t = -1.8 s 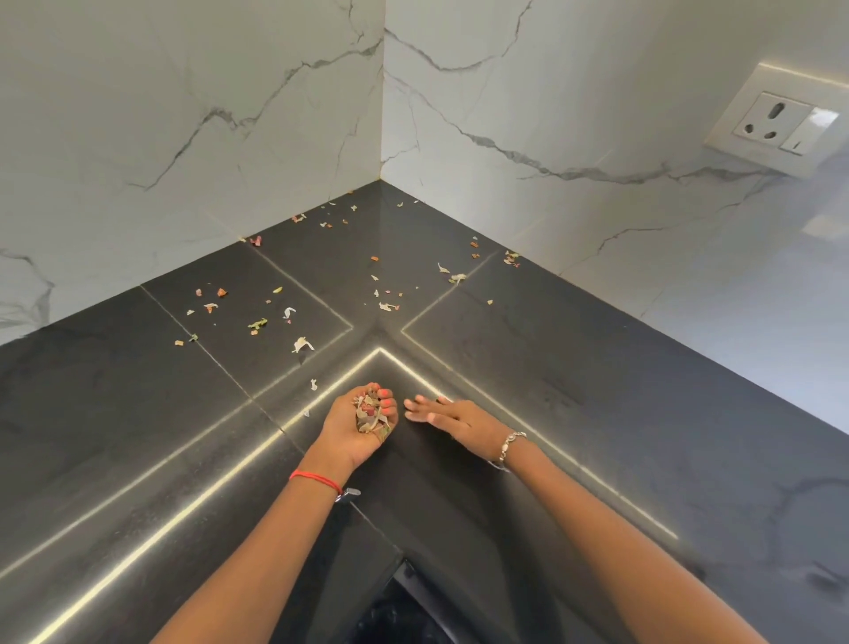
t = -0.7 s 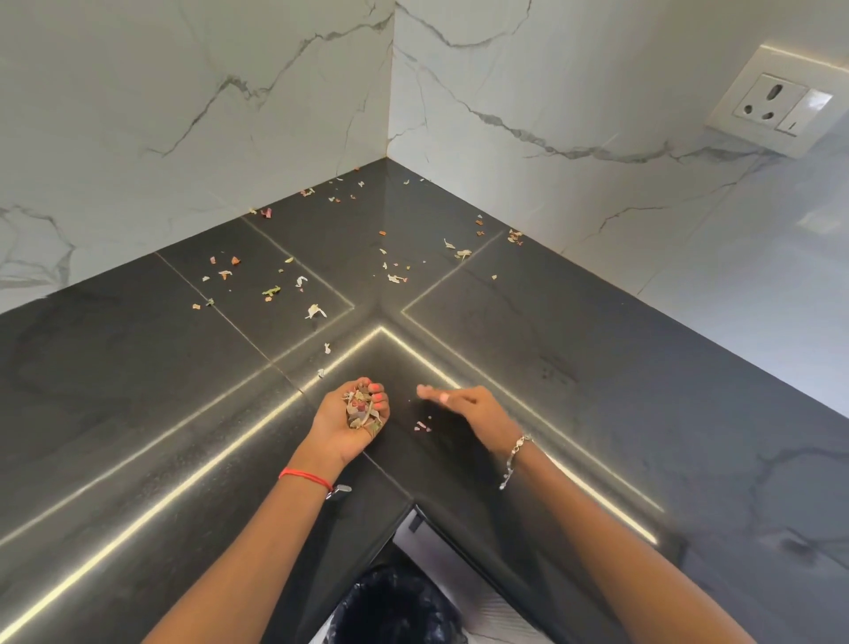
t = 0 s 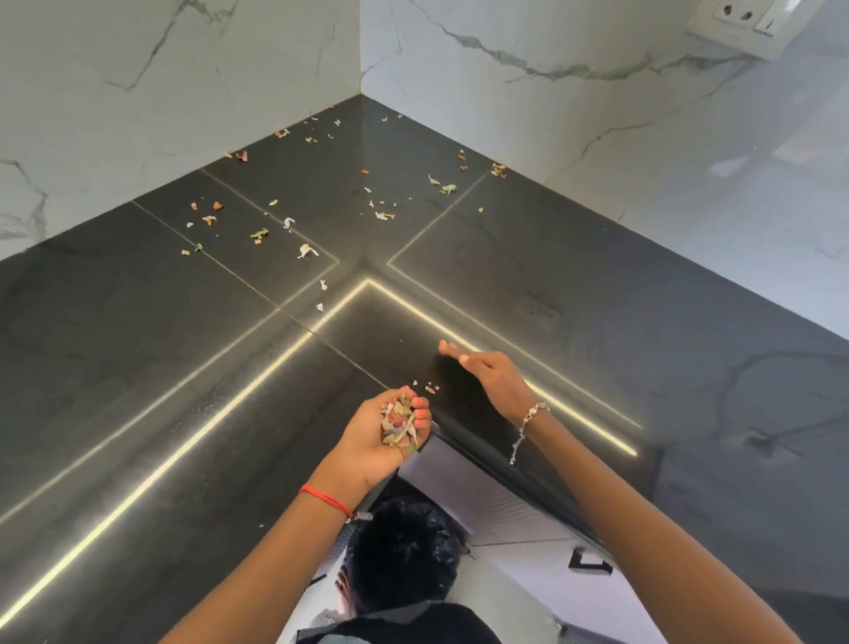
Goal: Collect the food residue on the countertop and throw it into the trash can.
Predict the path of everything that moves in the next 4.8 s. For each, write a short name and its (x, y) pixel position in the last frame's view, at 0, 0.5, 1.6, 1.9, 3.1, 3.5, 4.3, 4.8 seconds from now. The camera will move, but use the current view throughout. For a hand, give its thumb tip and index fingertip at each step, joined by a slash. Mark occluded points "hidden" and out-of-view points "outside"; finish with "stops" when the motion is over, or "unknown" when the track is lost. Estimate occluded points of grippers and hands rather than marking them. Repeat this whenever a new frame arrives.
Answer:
handful of food scraps: (399, 422) (428, 479) (404, 541) (400, 544) (440, 586) hidden hidden hidden
left hand: (416, 392)/(413, 397) (434, 454)/(445, 451) (406, 523)/(412, 526) (403, 519)/(406, 530) (436, 505)/(426, 494) (396, 385)/(398, 367) (216, 268)/(190, 244) (153, 242)/(141, 224)
right hand: (459, 358)/(439, 350) (433, 419)/(407, 394) (450, 544)/(434, 531) (423, 546)/(418, 539) (432, 489)/(423, 487) (438, 373)/(419, 357) (305, 325)/(283, 292) (247, 243)/(240, 217)

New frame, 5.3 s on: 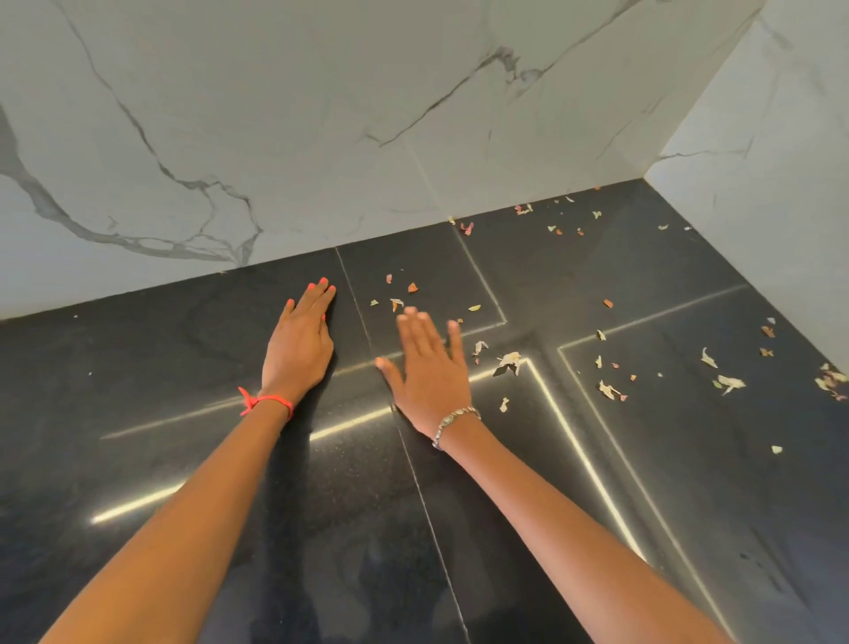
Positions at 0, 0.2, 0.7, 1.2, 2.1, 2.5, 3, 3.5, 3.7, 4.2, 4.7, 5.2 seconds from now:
small vegetable peel scraps: (478, 351) (484, 349) (483, 349) (480, 347) (484, 350) (473, 344) (463, 360) (470, 367) (467, 377) (487, 342) (461, 370) (451, 358)
left hand: (316, 315)/(328, 283) (317, 314)/(328, 282) (320, 314)/(328, 282) (321, 315)/(328, 281) (326, 319)/(329, 279) (401, 285)/(395, 258) (397, 292)/(400, 275) (425, 322)/(441, 312) (426, 328)/(443, 318) (443, 339)/(470, 339) (473, 352)/(494, 344) (463, 337)/(480, 332)
right hand: (380, 355)/(402, 311) (399, 323)/(422, 287) (393, 321)/(392, 290) (380, 329)/(375, 295) (443, 410)/(437, 348) (467, 333)/(482, 291) (474, 366)/(455, 348) (472, 380)/(470, 336) (486, 394)/(460, 354) (486, 357)/(482, 342) (497, 351)/(468, 331) (600, 318)/(605, 295)

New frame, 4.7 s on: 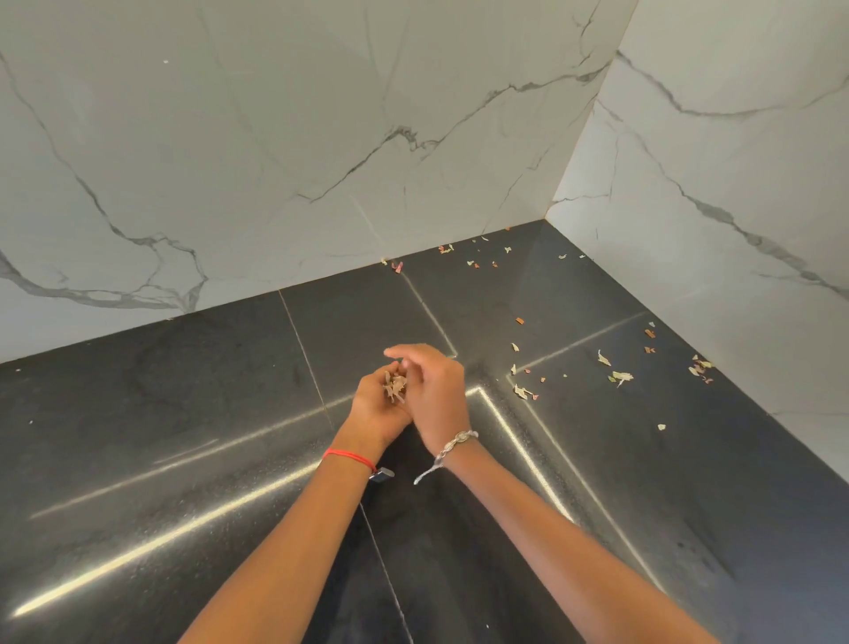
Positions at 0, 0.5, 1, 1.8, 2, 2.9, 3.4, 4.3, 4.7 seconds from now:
small vegetable peel scraps: (394, 386) (387, 377) (384, 380) (371, 386) (375, 390) (486, 398) (525, 370) (545, 385) (579, 372)
left hand: (401, 368)/(415, 357) (392, 356)/(405, 349) (388, 359)/(401, 352) (377, 363)/(388, 356) (382, 367)/(393, 360) (500, 375)/(512, 371) (532, 354)/(543, 350) (551, 366)/(571, 364) (584, 356)/(603, 349)
right hand: (416, 361)/(390, 346) (513, 333)/(517, 314) (535, 374)/(552, 359) (446, 417)/(420, 379) (479, 431)/(445, 397) (499, 385)/(480, 372) (614, 390)/(662, 390) (639, 389)/(624, 379) (635, 356)/(615, 339)

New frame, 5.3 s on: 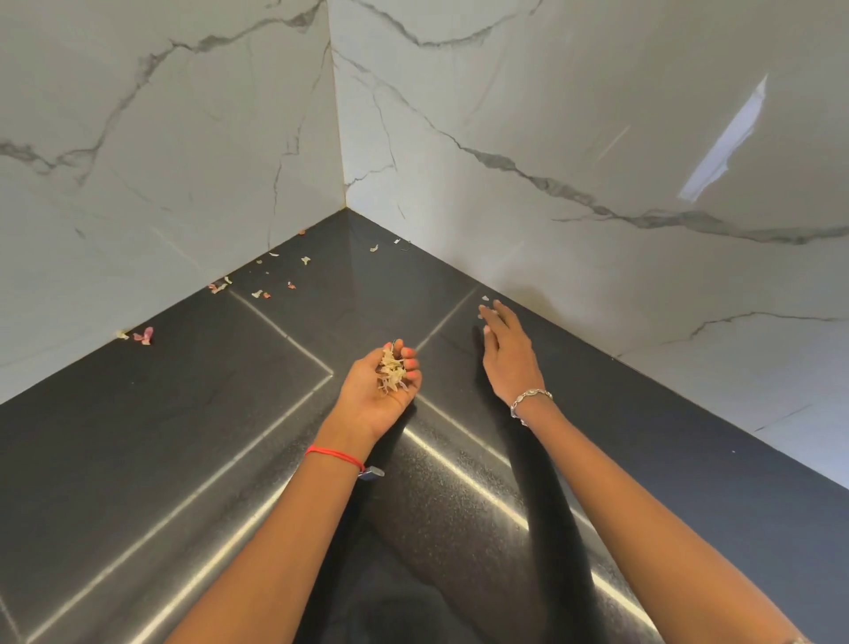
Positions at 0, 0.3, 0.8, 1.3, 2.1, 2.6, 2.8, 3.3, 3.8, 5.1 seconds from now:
small vegetable peel scraps: (390, 370) (382, 369) (381, 379) (388, 381) (362, 382) (331, 395) (328, 395) (336, 389) (299, 391) (228, 322)
left hand: (397, 348)/(403, 345) (391, 344)/(395, 342) (387, 355)/(390, 353) (396, 354)/(409, 350) (370, 355)/(370, 355) (340, 367)/(338, 368) (335, 368)/(336, 366) (343, 359)/(345, 358) (307, 364)/(302, 363) (236, 299)/(234, 294)
right hand: (492, 326)/(485, 303) (461, 316)/(467, 290) (488, 360)/(471, 349) (399, 358)/(381, 347) (427, 347)/(451, 316) (444, 399)/(425, 396) (449, 374)/(433, 377) (389, 364)/(365, 354) (435, 354)/(434, 363) (365, 252)/(386, 233)

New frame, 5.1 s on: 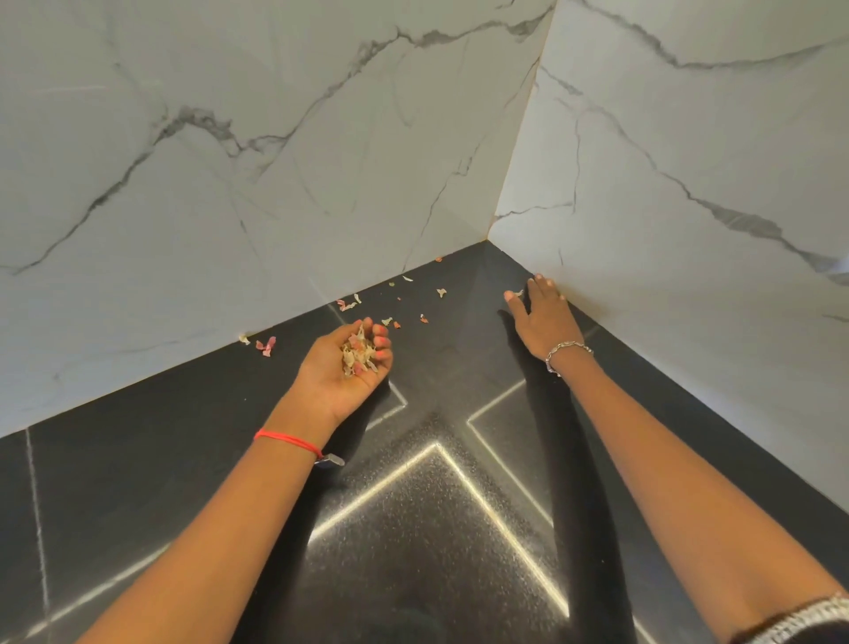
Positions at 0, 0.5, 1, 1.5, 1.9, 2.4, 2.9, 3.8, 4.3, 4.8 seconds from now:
small vegetable peel scraps: (358, 352) (331, 360) (300, 373) (248, 383) (200, 397) (174, 403) (179, 407) (240, 392) (213, 395) (198, 416)
left hand: (369, 325)/(374, 322) (344, 330)/(347, 329) (314, 339)/(315, 337) (261, 350)/(268, 341) (216, 362)/(211, 356) (191, 367)/(185, 362) (196, 371)/(187, 365) (251, 358)/(252, 351) (225, 360)/(220, 356) (211, 377)/(207, 373)
right hand: (509, 296)/(532, 278) (410, 279)/(438, 249) (391, 290)/(394, 272) (329, 321)/(334, 293) (272, 353)/(275, 323) (233, 364)/(233, 333) (319, 370)/(276, 350) (276, 335)/(234, 325) (308, 333)/(336, 298) (266, 430)/(249, 388)

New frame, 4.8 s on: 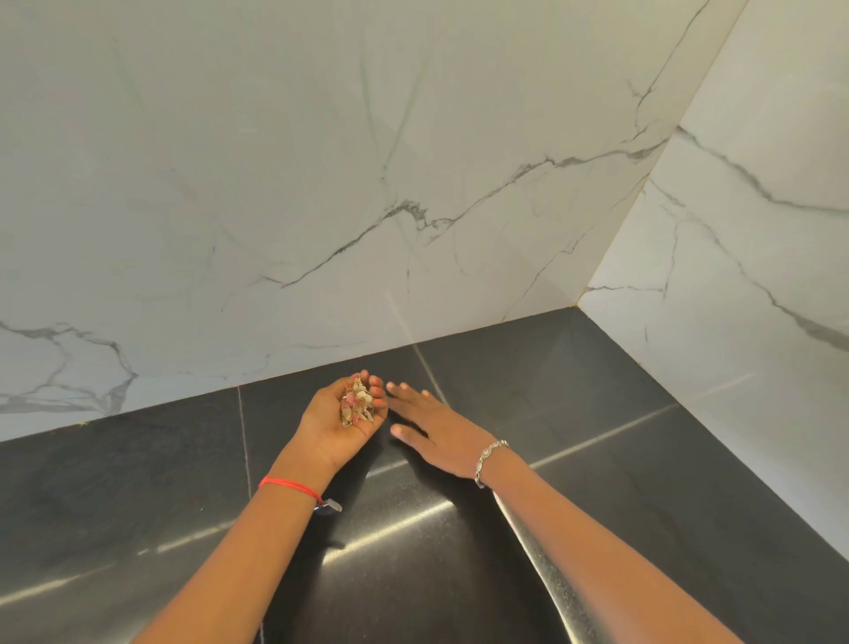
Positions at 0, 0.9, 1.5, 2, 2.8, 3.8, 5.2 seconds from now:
small vegetable peel scraps: (357, 402) (360, 463) (360, 461) (349, 458) (348, 466) (378, 504) outside
left hand: (366, 376)/(372, 373) (371, 436)/(375, 432) (371, 435)/(370, 430) (361, 433)/(360, 429) (361, 438)/(360, 434) (393, 470)/(399, 468) (442, 629)/outside
right hand: (393, 425)/(382, 391) (457, 452)/(445, 460) (413, 410)/(399, 403) (426, 410)/(422, 418) (444, 431)/(438, 442) (378, 480)/(368, 499) outside

